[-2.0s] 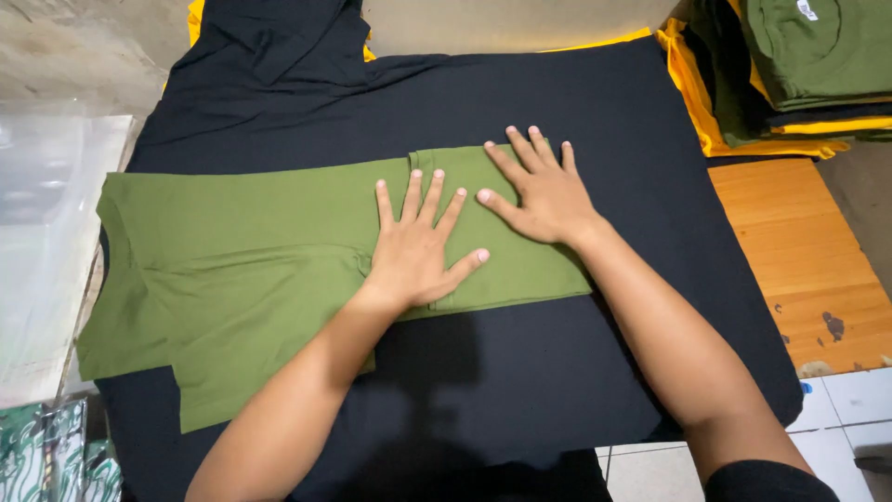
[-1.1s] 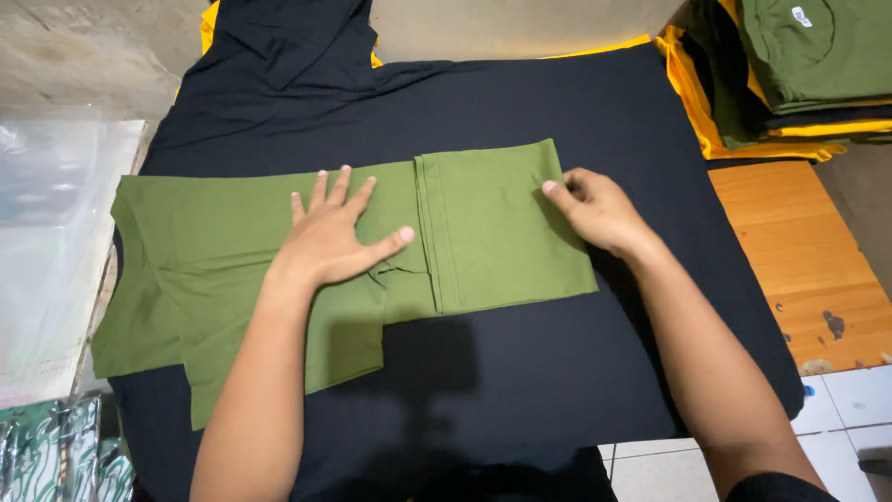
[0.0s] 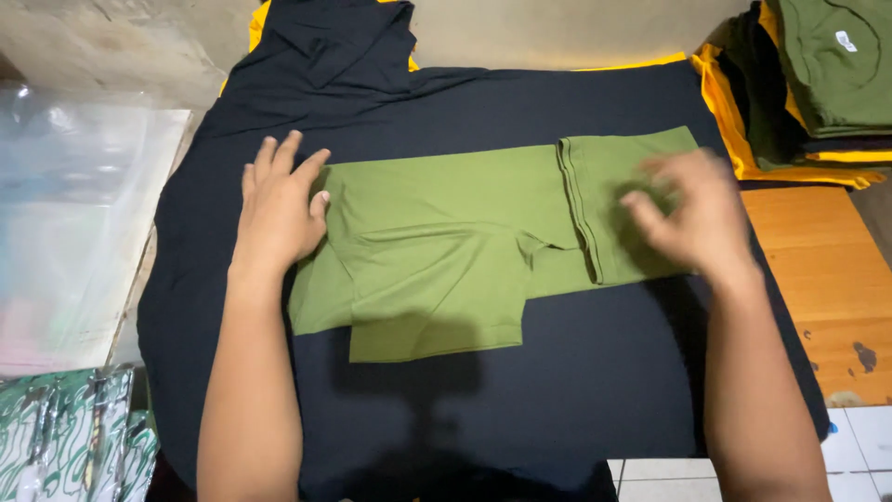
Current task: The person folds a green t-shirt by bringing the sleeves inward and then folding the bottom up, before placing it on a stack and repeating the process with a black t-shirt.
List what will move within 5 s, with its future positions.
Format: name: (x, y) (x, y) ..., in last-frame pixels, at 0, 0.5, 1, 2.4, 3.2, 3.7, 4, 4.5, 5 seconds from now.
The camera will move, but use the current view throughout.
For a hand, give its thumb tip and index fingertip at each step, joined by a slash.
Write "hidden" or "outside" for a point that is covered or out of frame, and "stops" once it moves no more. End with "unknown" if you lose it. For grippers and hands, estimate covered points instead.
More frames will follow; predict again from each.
green t-shirt: (481, 230) (493, 224) (492, 222) (496, 223) (518, 224) (448, 246) (455, 218) (397, 239) (405, 250)
left hand: (320, 200)/(325, 152) (436, 368)/(443, 321) (433, 358)/(426, 347) (376, 265)/(386, 224) (366, 232)/(319, 171) (376, 174)/(407, 176) (378, 180)/(384, 199) (313, 203)/(306, 205) (387, 203)/(369, 172)
right hand: (633, 197)/(643, 178) (528, 319)/(526, 327) (535, 297)/(532, 298) (521, 230)/(509, 199) (707, 166)/(729, 169) (439, 172)/(451, 170) (360, 252)/(370, 236) (403, 220)/(422, 165) (401, 216)/(424, 165)

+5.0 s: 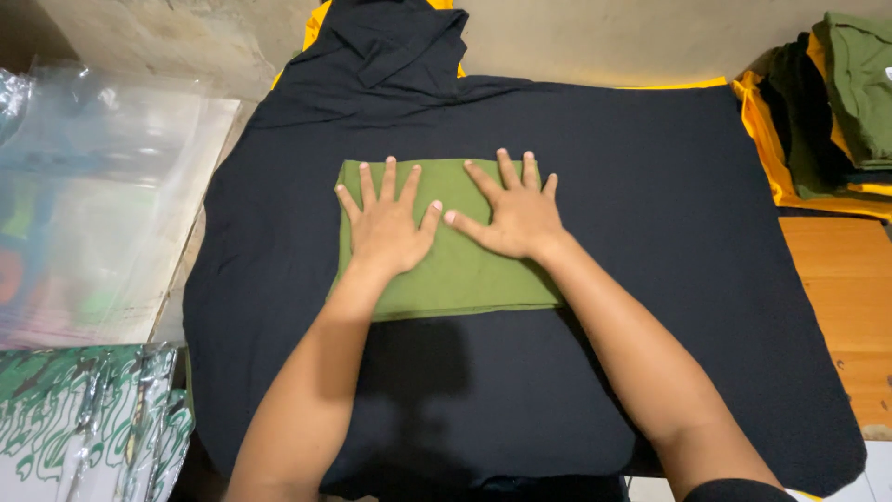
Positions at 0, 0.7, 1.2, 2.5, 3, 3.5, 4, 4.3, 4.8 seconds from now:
green t-shirt: (446, 251) (454, 244) (452, 243) (539, 242) (556, 293) (563, 304) (555, 319) (552, 312) (546, 309)
left hand: (434, 203)/(416, 172) (445, 237)/(418, 190) (418, 313)/(378, 271) (420, 113)/(481, 144) (474, 200)/(469, 163) (500, 331)/(446, 261) (468, 380)/(446, 340) (470, 310)/(464, 305) (455, 310)/(446, 300)
right hand: (447, 217)/(469, 168) (479, 281)/(503, 214) (520, 218)/(554, 181) (647, 265)/(597, 267) (547, 404)/(536, 395) (622, 385)/(659, 338) (635, 392)/(645, 350) (627, 325)/(632, 321) (629, 314)/(629, 320)

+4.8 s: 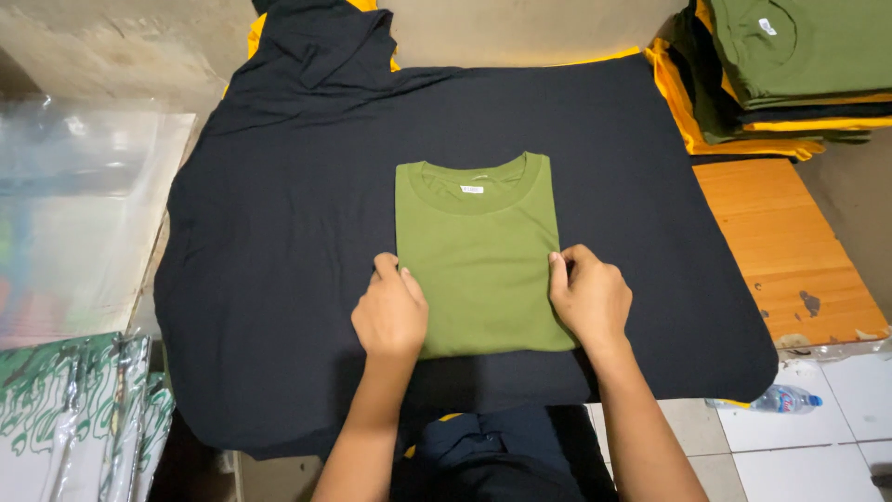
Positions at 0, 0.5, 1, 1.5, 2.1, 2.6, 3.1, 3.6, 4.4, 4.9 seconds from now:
green t-shirt: (478, 261) (482, 262) (482, 262) (485, 270) (494, 258) (763, 131) (844, 41) (831, 60) (836, 19) (830, 25)
left hand: (403, 274)/(395, 268) (419, 334)/(410, 303) (418, 277)/(416, 247) (474, 175)/(472, 158) (474, 179)/(470, 176) (662, 102)/(670, 76) (766, 20)/(758, 6) (759, 37)/(734, 20) (610, 124)/(611, 96) (367, 259)/(346, 222)
right hand: (557, 260)/(561, 266) (568, 317)/(582, 300) (511, 423)/(513, 346) (502, 415)/(510, 333) (534, 369)/(528, 327) outside outside outside (832, 17)/(844, 18) (572, 252)/(582, 208)

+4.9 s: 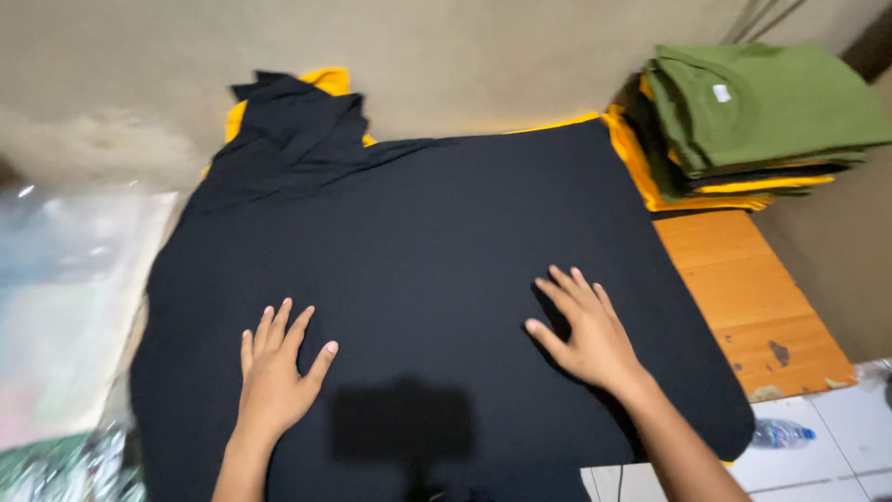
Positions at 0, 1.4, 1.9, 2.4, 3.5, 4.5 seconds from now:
black t-shirt: (432, 286) (438, 283) (436, 287) (432, 293) (434, 277) (428, 234)
left hand: (332, 346)/(311, 308) outside outside outside (106, 444)/(112, 446) (203, 268)/(203, 273)
right hand: (530, 327)/(537, 283) (729, 398)/(740, 402) (732, 409)/(747, 403) (783, 411)/(777, 407) (782, 333)/(786, 327) (668, 222)/(670, 218)

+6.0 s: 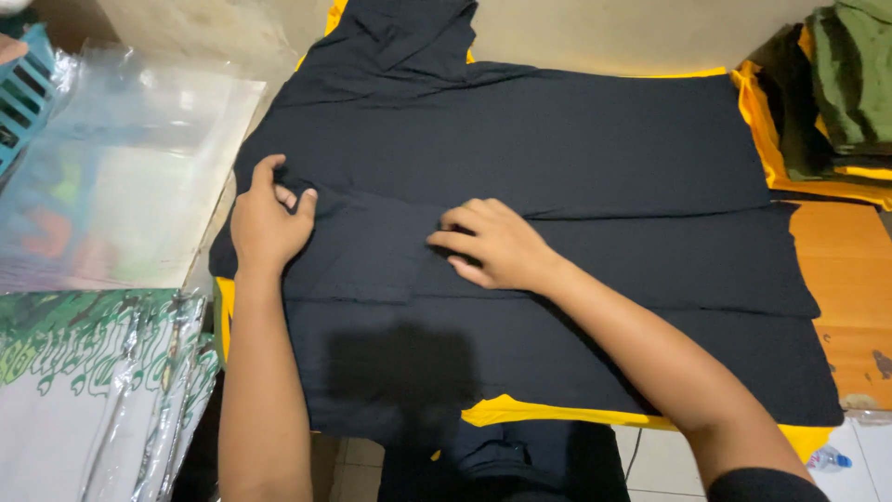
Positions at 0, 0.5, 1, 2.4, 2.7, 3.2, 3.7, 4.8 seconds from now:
black t-shirt: (502, 181) (505, 185) (475, 204) (501, 184) (505, 183) (495, 188) (506, 197) (491, 193)
left hand: (305, 197)/(280, 162) (285, 171)/(263, 144) (281, 205)/(276, 187) (360, 221)/(376, 181) (474, 192)/(478, 187) (399, 182)/(378, 154) (373, 135)/(353, 127) (299, 113)/(305, 100)
right hand: (446, 256)/(432, 240) (449, 165)/(434, 152) (443, 176)/(460, 172) (692, 197)/(711, 203) (682, 189)/(719, 210) (682, 183)/(699, 179) (461, 138)/(476, 130) (424, 140)/(421, 132)

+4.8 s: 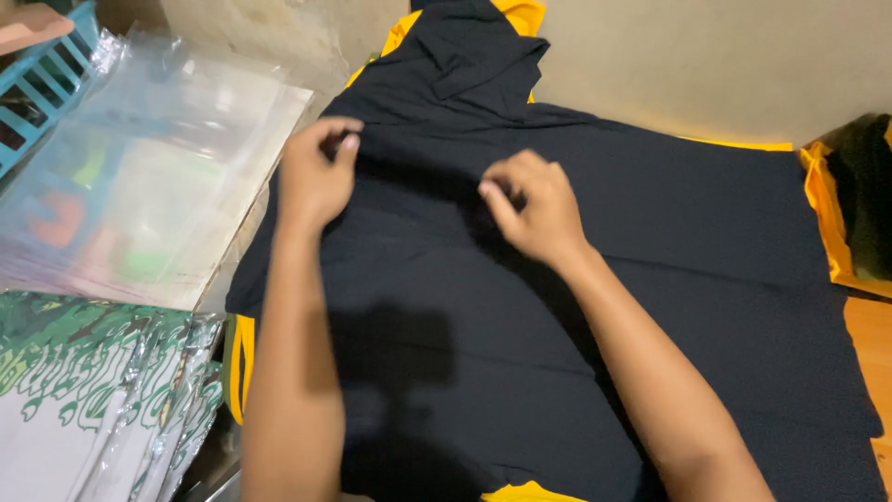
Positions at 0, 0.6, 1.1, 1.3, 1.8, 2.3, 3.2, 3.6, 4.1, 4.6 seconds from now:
black t-shirt: (544, 251) (538, 248) (553, 241) (554, 236) (552, 233) (561, 233) (545, 244) stops
left hand: (351, 137)/(360, 125) (336, 325)/(333, 287) (490, 296)/(484, 266) (526, 276)/(524, 239) (524, 240)/(522, 240) (491, 228)/(482, 197) (367, 114)/(345, 96) (361, 113)/(343, 91) (360, 88)/(357, 85) (344, 77)/(344, 75)
right hand: (485, 188)/(484, 180) (465, 343)/(460, 322) (639, 306)/(641, 280) (743, 295)/(746, 274) (777, 272)/(800, 282) (729, 301)/(738, 263) (756, 183)/(758, 171) (767, 169)/(763, 153) (768, 173)/(764, 160) (802, 160)/(798, 164)

